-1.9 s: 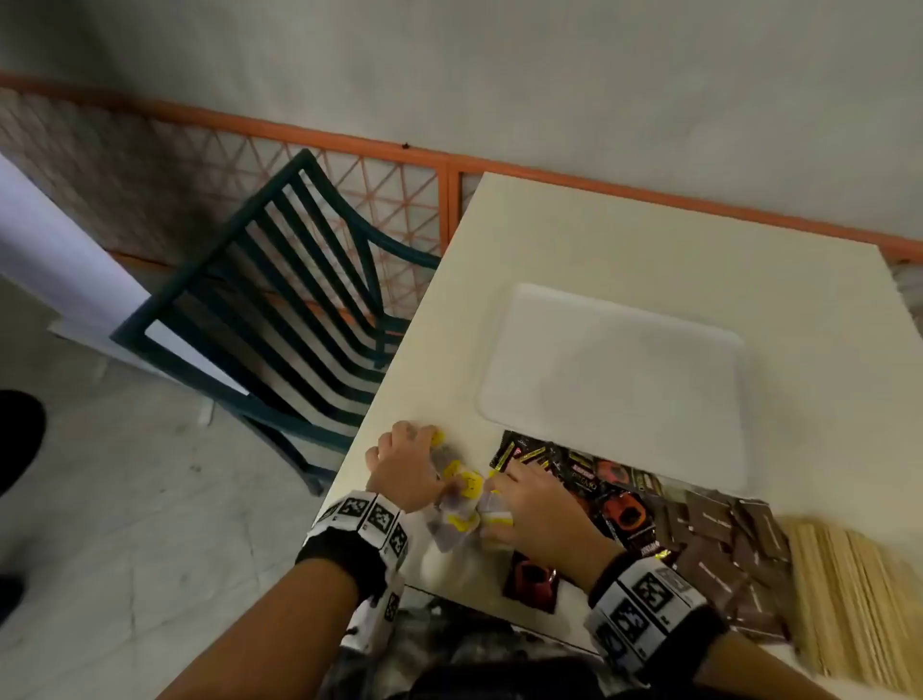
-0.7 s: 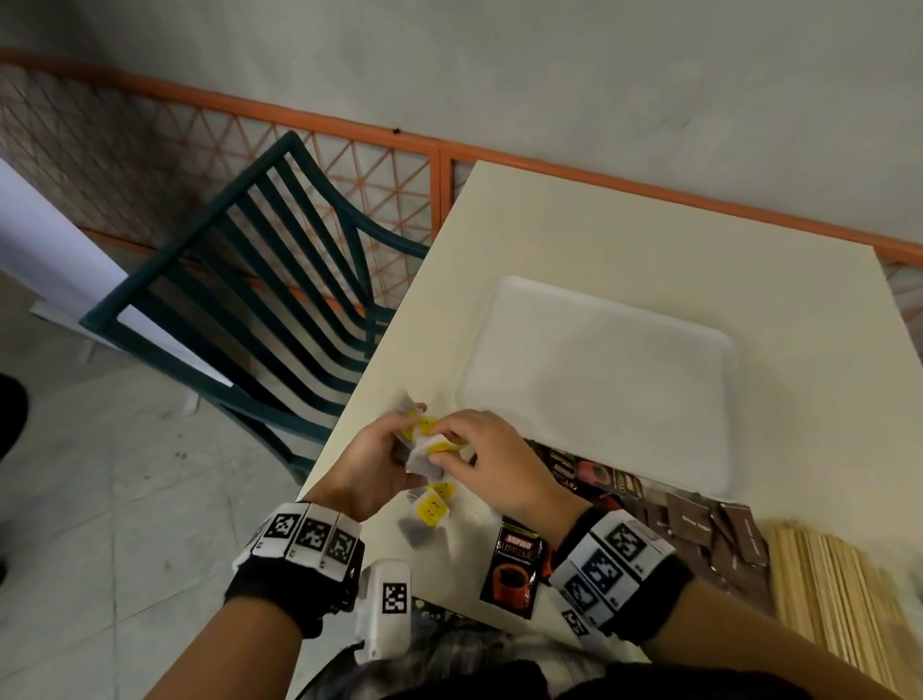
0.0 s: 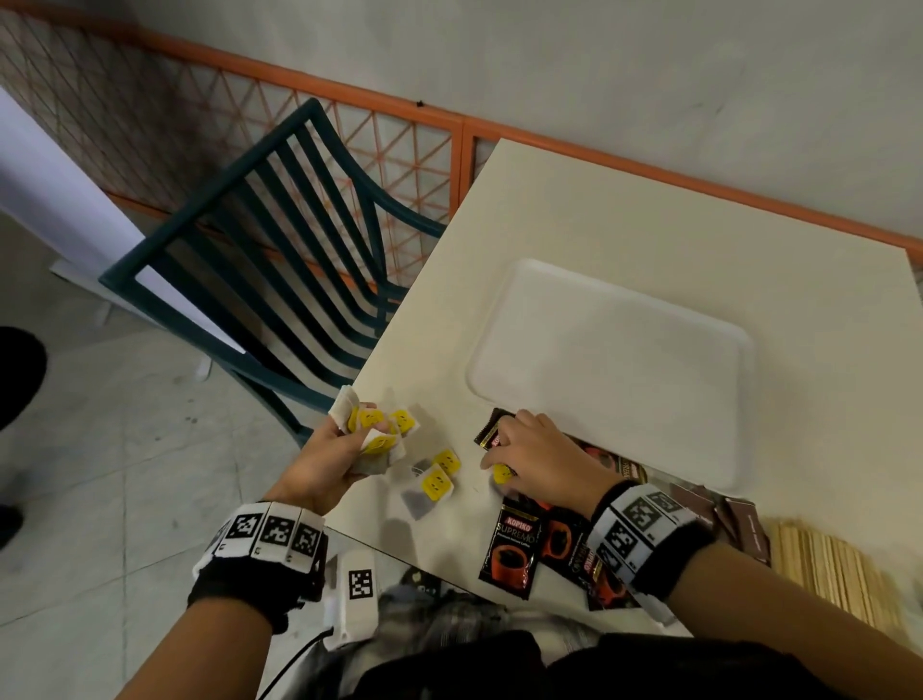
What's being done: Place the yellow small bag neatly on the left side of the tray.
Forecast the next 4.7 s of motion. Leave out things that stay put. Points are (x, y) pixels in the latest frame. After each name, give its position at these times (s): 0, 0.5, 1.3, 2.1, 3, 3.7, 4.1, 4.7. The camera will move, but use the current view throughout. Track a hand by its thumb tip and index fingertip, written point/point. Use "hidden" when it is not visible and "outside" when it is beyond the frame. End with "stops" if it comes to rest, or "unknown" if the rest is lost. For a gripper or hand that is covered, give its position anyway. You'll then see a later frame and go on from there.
bunch of yellow-tagged tea bags: (371, 429) (362, 434) (355, 446) (412, 430) (538, 392) (461, 349) (456, 327) (464, 323)
yellow-tagged tea bag: hidden hidden hidden hidden (596, 395) (557, 315) (541, 302) (530, 279)
left hand: (389, 427)/(384, 410) (379, 434)/(374, 418) (369, 442)/(363, 425) (425, 427)/(428, 419) (570, 402)/(577, 390) (482, 355)/(484, 339) (490, 326)/(471, 319) (491, 326)/(473, 324)
right hand: (498, 473)/(478, 457) (462, 450)/(464, 447) (422, 496)/(419, 431) (460, 445)/(456, 419) (607, 393)/(611, 392) (555, 317)/(560, 302) (551, 300)/(549, 287) (530, 304)/(519, 278)

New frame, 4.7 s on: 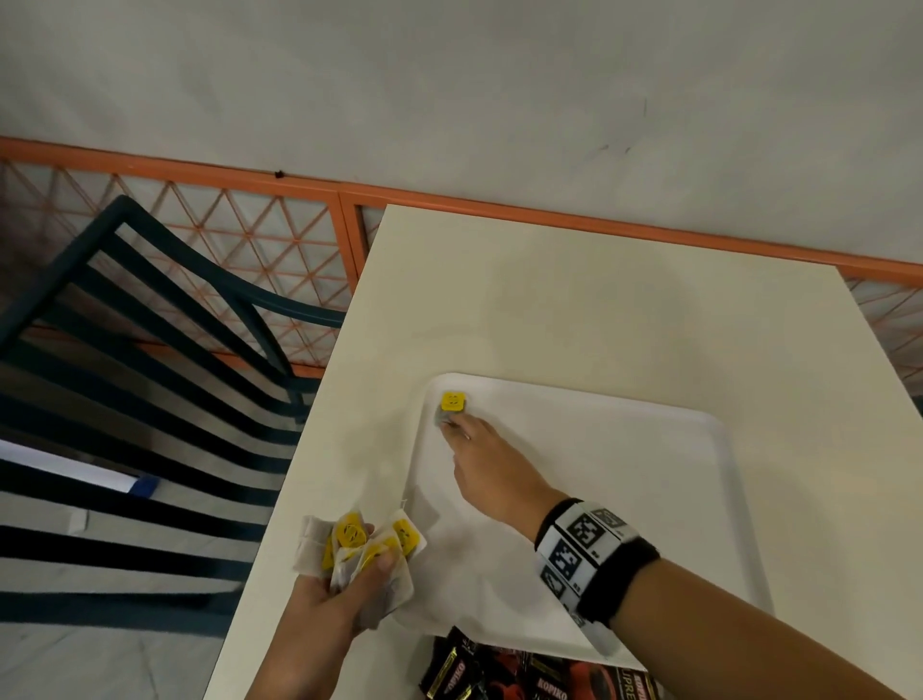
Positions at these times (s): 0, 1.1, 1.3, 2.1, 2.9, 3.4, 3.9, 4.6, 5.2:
bunch of yellow-tagged tea bags: (362, 554) (376, 505) (373, 509) (374, 511) (351, 490) (322, 501) (331, 503) (354, 495) (350, 498)
yellow-tagged tea bag: hidden (444, 448) (477, 426) (485, 402) stops
yellow-tagged tea bag: hidden hidden hidden hidden (409, 479) (444, 454) (439, 452) stops
left hand: (396, 601)/(384, 514) (401, 501)/(404, 475) (395, 502)/(398, 477) (400, 504)/(402, 474) (378, 481)/(370, 448) (352, 489)/(342, 462) (356, 493)/(346, 464) (381, 489)/(385, 469) (373, 486)/(374, 465)
right hand: (458, 451)/(438, 412) (453, 446)/(451, 455) (486, 423)/(491, 412) (492, 423)/(472, 413) (424, 492)/(417, 491) (451, 465)/(455, 464) (448, 479)/(443, 452) (429, 462)/(436, 469) (471, 486)/(482, 483)

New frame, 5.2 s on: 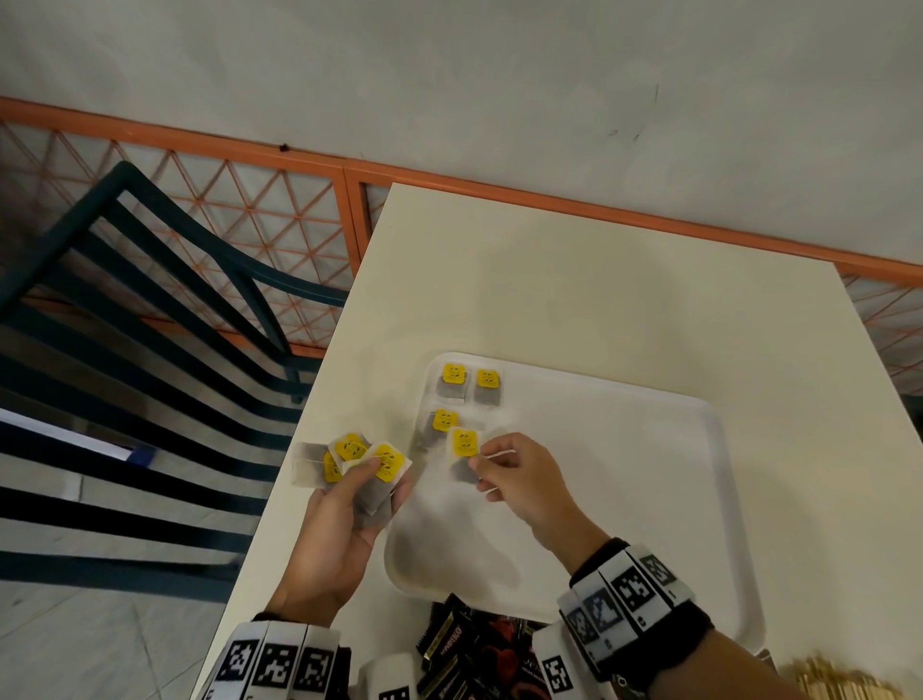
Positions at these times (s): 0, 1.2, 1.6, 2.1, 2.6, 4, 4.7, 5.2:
bunch of yellow-tagged tea bags: (355, 468) (348, 472) (358, 467) (361, 466) (315, 496) (350, 491) (358, 504) (347, 512)
yellow-tagged tea bag: (464, 450) (480, 423) stops
yellow-tagged tea bag: hidden (388, 466) (394, 467) (406, 460) (431, 479) (428, 467) stops
yellow-tagged tea bag: hidden hidden hidden hidden (343, 510) (471, 478) hidden hidden
left hand: (377, 457)/(378, 436) (372, 458)/(370, 442) (378, 455)/(381, 446) (387, 462)/(391, 440) (342, 480)/(345, 465) (364, 476)/(381, 469) (400, 488)/(407, 488) (391, 497)/(391, 499)
right hand: (471, 461)/(482, 457) (451, 477)/(426, 468) (467, 475)/(451, 458) (441, 448)/(440, 451) (433, 491)/(445, 487) (477, 479)/(504, 456) (414, 490)/(413, 477) (422, 523)/(418, 487)

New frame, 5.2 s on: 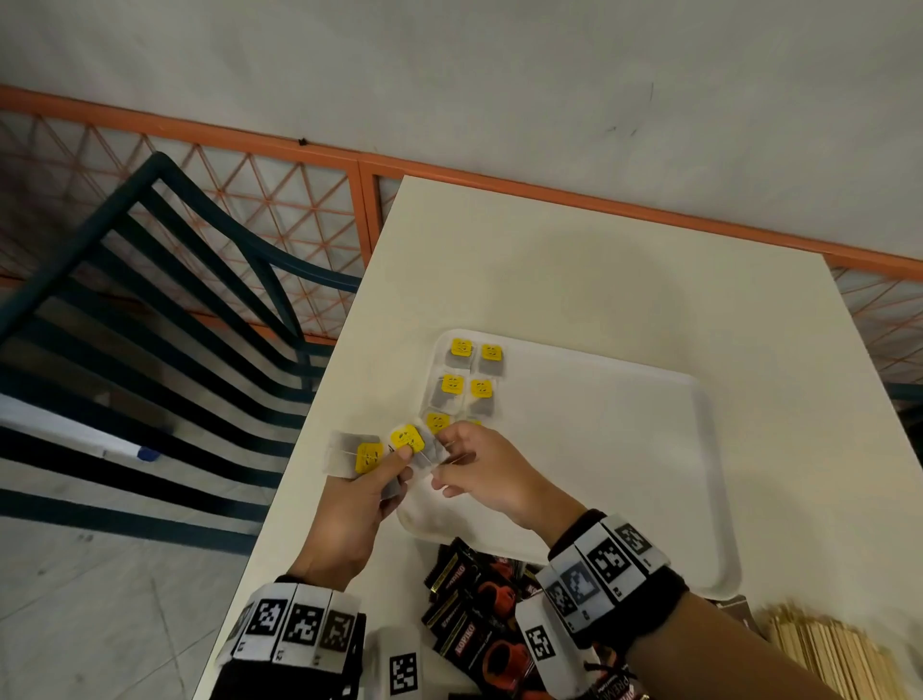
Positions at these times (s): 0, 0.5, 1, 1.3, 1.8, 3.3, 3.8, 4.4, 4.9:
bunch of yellow-tagged tea bags: (365, 458) (369, 483) (342, 477) (360, 476) (414, 512) hidden hidden hidden hidden
yellow-tagged tea bag: (411, 443) (420, 474) (420, 472) (422, 472) stops
yellow-tagged tea bag: hidden hidden hidden hidden (418, 504) (465, 498) stops
yellow-tagged tea bag: hidden hidden hidden hidden hidden (429, 472) (426, 484) (444, 499) (437, 499)
left hand: (404, 446)/(404, 448) (398, 461)/(408, 474) (367, 464)/(380, 452) (386, 462)/(396, 471) (414, 453)/(455, 483) (416, 461)/(404, 448) (413, 465)/(431, 467) (392, 484)/(400, 479) (393, 546)/(401, 541)
right hand: (431, 471)/(428, 441) (435, 480)/(430, 475) (434, 480)/(433, 474) (427, 461)/(433, 466) (424, 478)/(422, 472) (441, 486)/(444, 473) (447, 492)/(446, 484) (447, 503)/(462, 498) (471, 495)/(487, 479)

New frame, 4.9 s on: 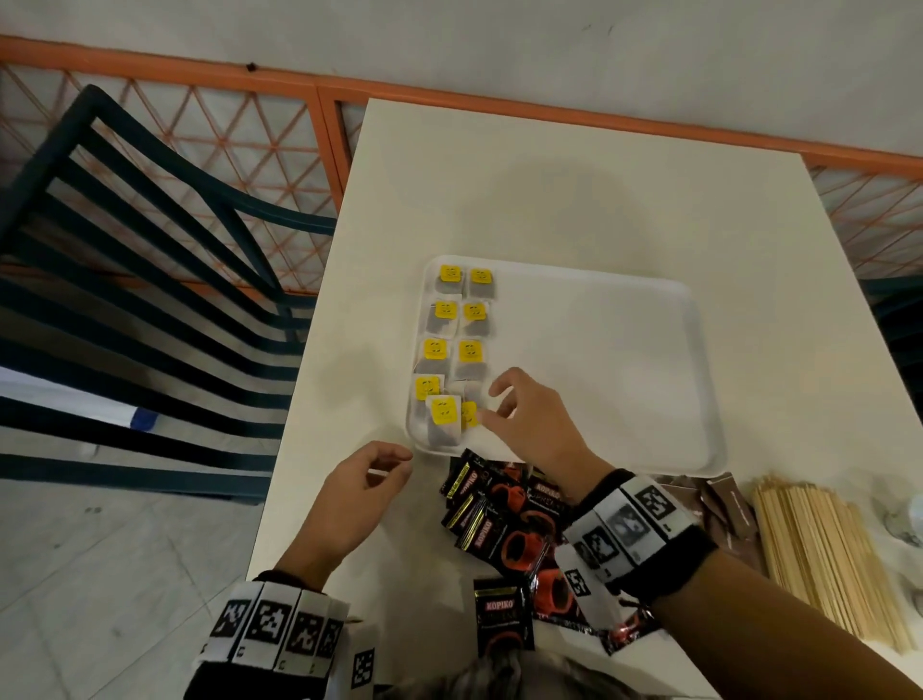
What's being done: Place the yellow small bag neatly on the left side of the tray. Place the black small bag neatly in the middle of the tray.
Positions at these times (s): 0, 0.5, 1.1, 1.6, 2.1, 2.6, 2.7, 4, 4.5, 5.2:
bunch of black coffee sachets: hidden (500, 600) (515, 578) (523, 558) (485, 588) (380, 550) (377, 556) (442, 549) (468, 550) (429, 524)
left hand: (408, 461)/(415, 454) (522, 627)/(496, 552) (527, 586)/(528, 557) (539, 530)/(555, 537) (513, 525)/(525, 534) (391, 539)/(403, 517) (390, 541)/(417, 523) (468, 502)/(476, 500) (506, 539)/(508, 491) (448, 505)/(463, 465)
right hand: (477, 408)/(491, 393) (565, 553)/(558, 516) (600, 595)/(612, 521) (633, 599)/(636, 576) (543, 574)/(520, 561) (473, 531)/(484, 454) (472, 525)/(482, 464) (603, 532)/(606, 514) (530, 588)/(505, 540) (593, 543)/(589, 517)

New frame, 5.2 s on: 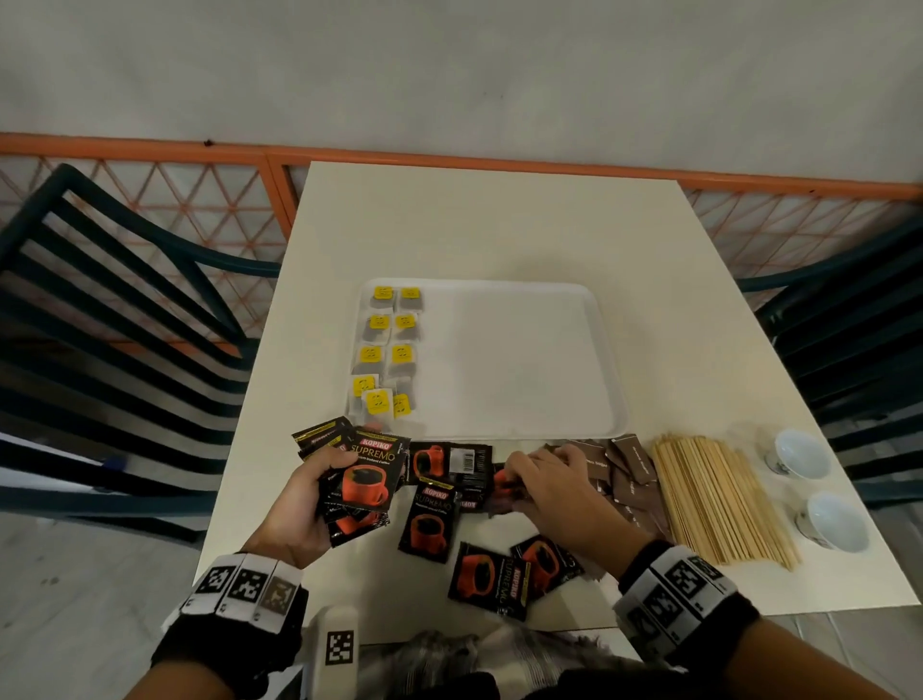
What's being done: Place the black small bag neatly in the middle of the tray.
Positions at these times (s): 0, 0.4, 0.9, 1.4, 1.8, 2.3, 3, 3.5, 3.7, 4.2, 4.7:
bunch of black coffee sachets: (353, 478) (407, 459) (444, 418) (476, 376) (451, 372) (397, 331) (365, 329) (389, 330) (395, 331) (386, 333) (397, 331)
black coffee sachet: hidden hidden hidden (544, 353) (525, 330) (446, 280) (436, 269) (438, 239) stops
black coffee sachet: hidden hidden hidden hidden (472, 338) (410, 295) (377, 294) (407, 296) (431, 296) (473, 290) (472, 287)
left hand: (363, 453)/(386, 433) (418, 438)/(439, 415) (472, 399)/(489, 391) (522, 374)/(502, 332) (476, 350)/(488, 347) (418, 311)/(421, 305) (377, 310)/(376, 301) (408, 308)/(410, 303) (406, 302)/(417, 311) (394, 313)/(401, 314) (406, 308)/(410, 309)
right hand: (508, 494)/(505, 474) (466, 454)/(461, 425) (469, 420)/(460, 335) (516, 361)/(523, 358) (493, 342)/(492, 317) (453, 310)/(450, 308) (452, 287)/(461, 278) (411, 295)/(410, 304) (438, 291)/(431, 292) (480, 282)/(490, 279) (479, 277)/(490, 269)

